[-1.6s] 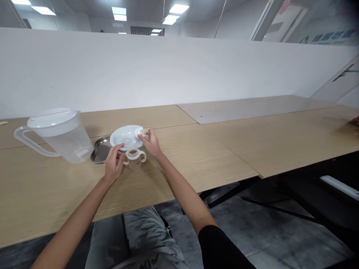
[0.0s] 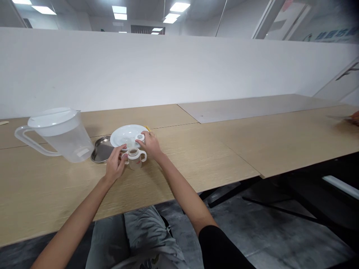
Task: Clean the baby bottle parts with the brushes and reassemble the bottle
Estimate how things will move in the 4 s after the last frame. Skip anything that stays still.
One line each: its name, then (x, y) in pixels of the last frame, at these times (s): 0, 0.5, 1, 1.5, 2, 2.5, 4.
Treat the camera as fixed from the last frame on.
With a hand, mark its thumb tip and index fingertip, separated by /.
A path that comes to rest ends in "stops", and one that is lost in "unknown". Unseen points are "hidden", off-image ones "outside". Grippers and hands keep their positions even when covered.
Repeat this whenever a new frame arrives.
translucent plastic pitcher: (62, 136) (62, 136) (62, 136) (62, 136) (77, 128) (88, 121) (94, 127)
left hand: (126, 155)/(127, 146) (126, 155)/(127, 147) (126, 155)/(126, 146) (47, 148)/(27, 147) unknown
right hand: (136, 139)/(139, 134) (136, 140)/(138, 137) (140, 139)/(140, 142) (163, 133)/(159, 134) (159, 139)/(159, 137) stops

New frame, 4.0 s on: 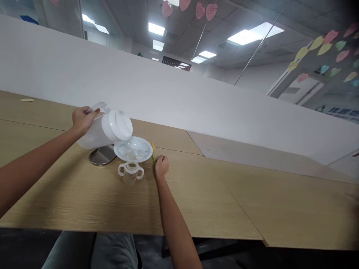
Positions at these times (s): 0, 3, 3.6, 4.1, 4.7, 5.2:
translucent plastic pitcher: (107, 128) (76, 130) stops
yellow sponge brush with green handle: (154, 155) (158, 148) stops
left hand: (100, 111)/(94, 116) (46, 124)/(20, 115) (127, 151)/(126, 153) (130, 158)/(127, 154) (127, 158)/(130, 152) (128, 147)/(132, 136)

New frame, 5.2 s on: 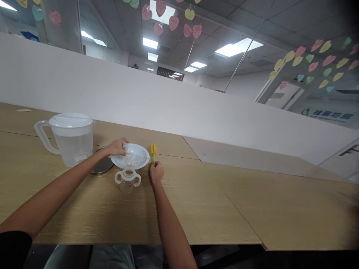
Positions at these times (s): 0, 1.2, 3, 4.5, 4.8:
yellow sponge brush with green handle: (154, 154) (136, 150) stops
clear dome bottle cap: hidden hidden (124, 157) (119, 151) (121, 145)
thin straw with white weight: (126, 149) (117, 152) (105, 157) (96, 163) (96, 163)
left hand: (125, 154)/(128, 144) (125, 151)/(122, 148) (108, 147)/(107, 146) (125, 152)/(125, 147) (125, 151)/(115, 139)
right hand: (153, 163)/(152, 163) (143, 160)/(141, 158) stops

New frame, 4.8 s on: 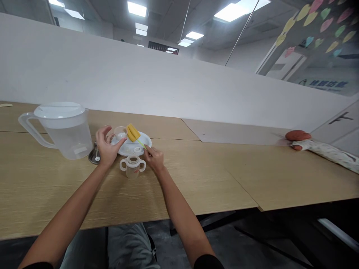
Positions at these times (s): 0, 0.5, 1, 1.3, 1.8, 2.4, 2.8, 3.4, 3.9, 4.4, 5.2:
yellow sponge brush with green handle: (137, 139) (139, 137) (132, 144) (133, 142) (134, 141) (132, 140) (136, 139) (136, 139) (137, 138) stops
clear dome bottle cap: (120, 134) (110, 137) (120, 138) (124, 136) (123, 137) (113, 138) (100, 138) (107, 144) (108, 143) stops
clear silicone nipple: (129, 150) (129, 150) (129, 150) (129, 150) (129, 150) (129, 150) (129, 150) (129, 150) (129, 150) (124, 146) (116, 137)
left hand: (126, 139)/(112, 127) (115, 135)/(110, 131) (122, 137)/(114, 127) (128, 141)/(124, 130) (126, 142)/(121, 131) (121, 140)/(110, 130) (105, 139)/(94, 129) (110, 148)/(108, 138) (108, 148)/(111, 138) (127, 149)/(129, 152) (121, 138)/(114, 131)

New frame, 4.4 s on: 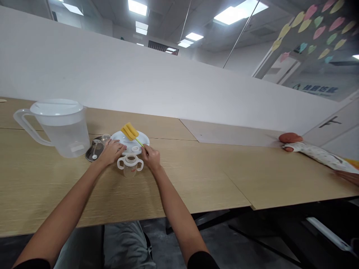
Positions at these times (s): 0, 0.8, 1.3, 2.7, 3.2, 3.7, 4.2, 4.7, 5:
yellow sponge brush with green handle: (135, 137) (136, 136) (142, 132) (141, 133) stops
clear silicone nipple: (122, 145) (114, 135) (109, 139) (103, 151) stops
left hand: (125, 148)/(126, 151) (119, 137)/(112, 130) (112, 138)/(110, 130) (134, 149)/(132, 151) (135, 150)/(131, 151) (135, 149)/(131, 151) (135, 150)/(133, 151) (136, 150)/(132, 148) (136, 149)/(129, 149)
right hand: (142, 148)/(141, 147) (143, 146)/(142, 144) (148, 144)/(147, 141) (147, 144)/(145, 143) stops

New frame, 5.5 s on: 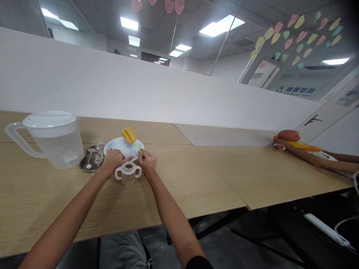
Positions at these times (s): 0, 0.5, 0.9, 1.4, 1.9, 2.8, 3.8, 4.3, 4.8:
yellow sponge brush with green handle: (134, 142) (134, 142) (126, 148) (126, 151) (127, 147) (130, 145) (131, 145) stops
clear baby bottle with white handles: (128, 173) (128, 173) (128, 173) (128, 173) (128, 173) (128, 173) (128, 173) (131, 172) (112, 152)
white screw collar ring: hidden (116, 145) (109, 142) (116, 146) (106, 145) (97, 155) (97, 158) (97, 160) hidden
left hand: (131, 156)/(123, 160) (120, 149)/(121, 148) (108, 145)/(104, 139) (117, 150)/(115, 141) (112, 147)/(99, 136) (100, 156)/(96, 148) (102, 149)/(102, 142) (134, 177)/(132, 162) (119, 154)/(109, 143)
right hand: (140, 152)/(139, 151) (140, 152)/(139, 151) (136, 157)/(134, 153) (135, 159)/(134, 155) (136, 156)/(135, 153) (138, 154)/(138, 152) stops

